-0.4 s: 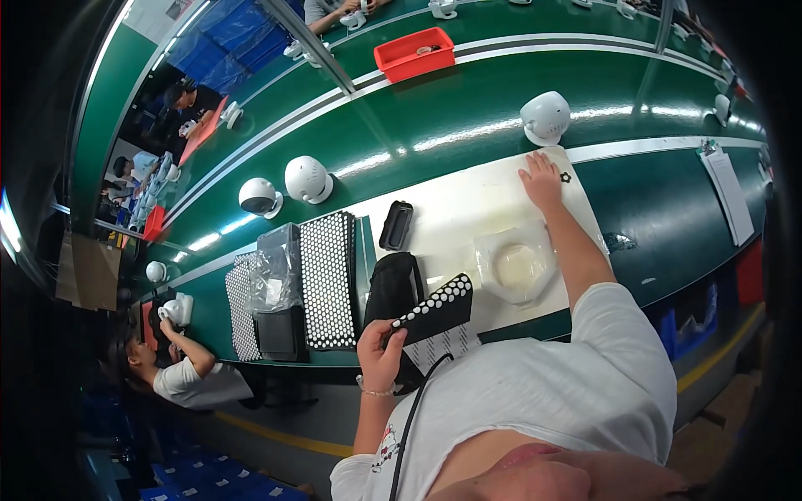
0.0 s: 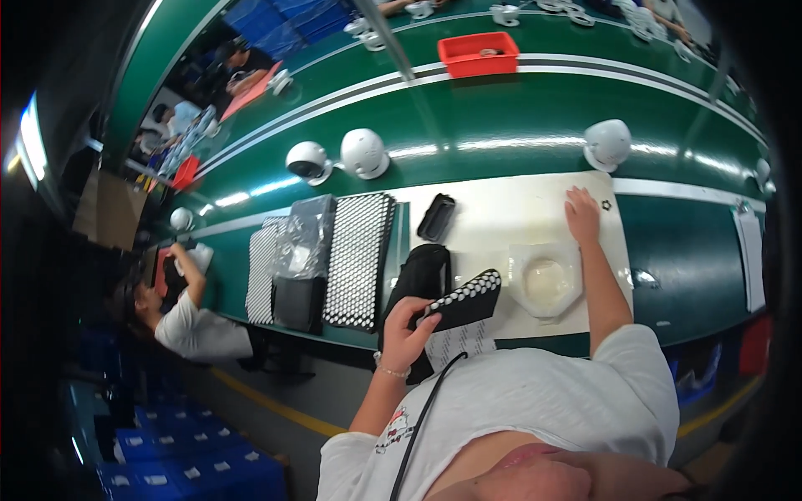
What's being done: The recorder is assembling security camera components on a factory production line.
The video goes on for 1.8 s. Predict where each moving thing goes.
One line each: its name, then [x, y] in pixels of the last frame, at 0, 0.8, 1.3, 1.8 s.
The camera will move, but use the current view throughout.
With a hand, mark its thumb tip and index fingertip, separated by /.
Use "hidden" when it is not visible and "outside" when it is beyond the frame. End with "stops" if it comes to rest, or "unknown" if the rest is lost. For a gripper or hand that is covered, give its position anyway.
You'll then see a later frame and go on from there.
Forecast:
white dome security camera: [363, 153] [372, 150] [385, 156] [485, 255]
black sheet with white round stickers: [464, 301] [439, 300] [432, 295] [489, 321]
left hand: [436, 316]/[430, 306] [403, 312]/[402, 299] [403, 314]/[400, 301] [446, 339]/[445, 332]
right hand: [566, 205]/[568, 193] [386, 190]/[388, 174] [421, 162]/[417, 153] [533, 219]/[537, 219]

